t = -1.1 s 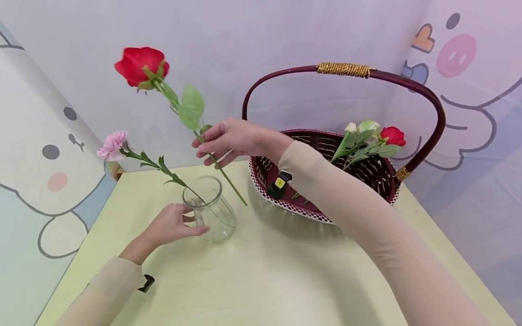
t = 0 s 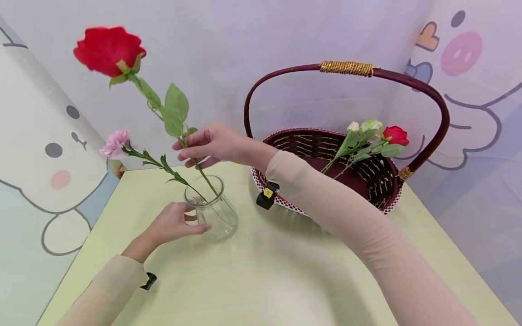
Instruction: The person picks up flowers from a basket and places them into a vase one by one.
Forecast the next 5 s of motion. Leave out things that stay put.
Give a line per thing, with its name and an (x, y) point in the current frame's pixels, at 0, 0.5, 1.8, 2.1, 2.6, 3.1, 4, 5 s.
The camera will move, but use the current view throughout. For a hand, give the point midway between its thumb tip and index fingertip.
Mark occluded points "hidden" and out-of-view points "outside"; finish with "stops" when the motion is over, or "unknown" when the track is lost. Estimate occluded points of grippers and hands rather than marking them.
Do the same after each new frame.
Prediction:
red rose: (155, 107) (155, 125) (156, 138) (155, 143) (156, 148) (155, 149) (158, 144) (154, 144)
right hand: (174, 152) (179, 170) (181, 179) (184, 184) (185, 188) (185, 188) (184, 184) (183, 177)

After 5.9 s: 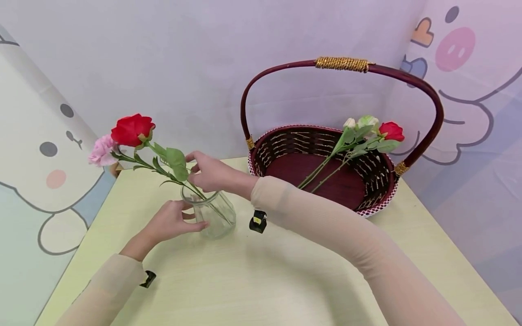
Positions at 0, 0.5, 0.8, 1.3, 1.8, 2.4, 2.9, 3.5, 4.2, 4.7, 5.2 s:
right hand: (182, 169) (186, 162) (186, 161) (191, 158) (208, 141) (243, 135) (287, 128) (325, 137) (360, 134) (359, 151) (350, 148)

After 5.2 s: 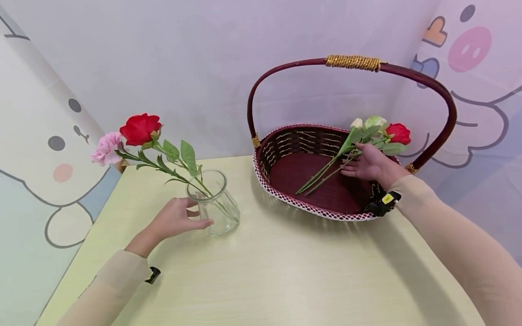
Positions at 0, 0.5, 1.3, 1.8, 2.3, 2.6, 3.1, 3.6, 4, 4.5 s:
red rose: (367, 146) (364, 147) (362, 146) (359, 144) (360, 143) (364, 138) (361, 132) (358, 129) (342, 137) (319, 143)
right hand: (357, 149) (354, 144) (342, 152) (343, 152) (344, 150) (342, 147) (334, 137) (323, 141) (312, 148) (302, 155)

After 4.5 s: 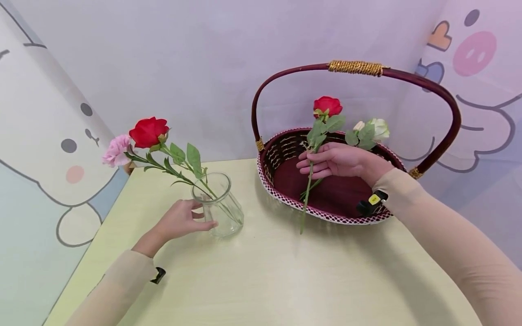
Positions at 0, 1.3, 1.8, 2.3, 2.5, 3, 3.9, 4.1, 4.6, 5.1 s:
red rose: (315, 147) (256, 162) (240, 159) (230, 150) (223, 144) (207, 138) (170, 107) (164, 95) (173, 119) (183, 136)
right hand: (306, 158) (263, 182) (248, 181) (235, 170) (232, 166) (214, 155) (173, 131) (163, 117) (177, 141) (189, 160)

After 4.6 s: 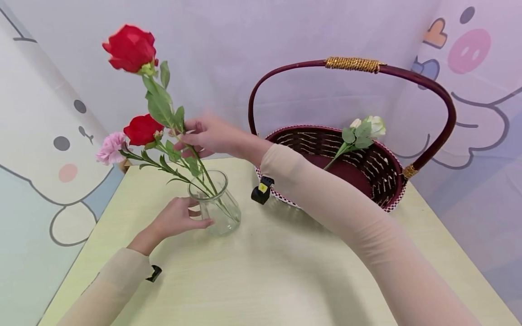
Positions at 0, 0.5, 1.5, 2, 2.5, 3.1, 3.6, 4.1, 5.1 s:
red rose: (168, 116) (179, 134) (180, 147) (181, 151) (187, 150) stops
right hand: (172, 138) (185, 158) (192, 176) (191, 175) (192, 174) (192, 172) (196, 165) (203, 157) (284, 125)

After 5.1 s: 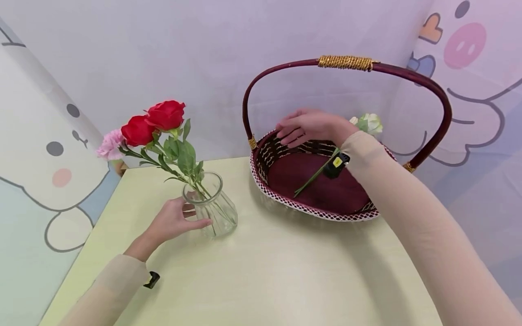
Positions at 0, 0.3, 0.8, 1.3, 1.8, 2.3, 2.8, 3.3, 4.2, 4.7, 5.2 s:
pale green-white rose: (363, 128) (363, 128) (363, 128) (363, 128) (363, 128) (363, 128) (326, 152) (319, 155) (331, 151) (338, 150) (345, 154)
right hand: (279, 125) (306, 117) (346, 118) (359, 133) (357, 143) (345, 142) (340, 145) (330, 151) (327, 152) stops

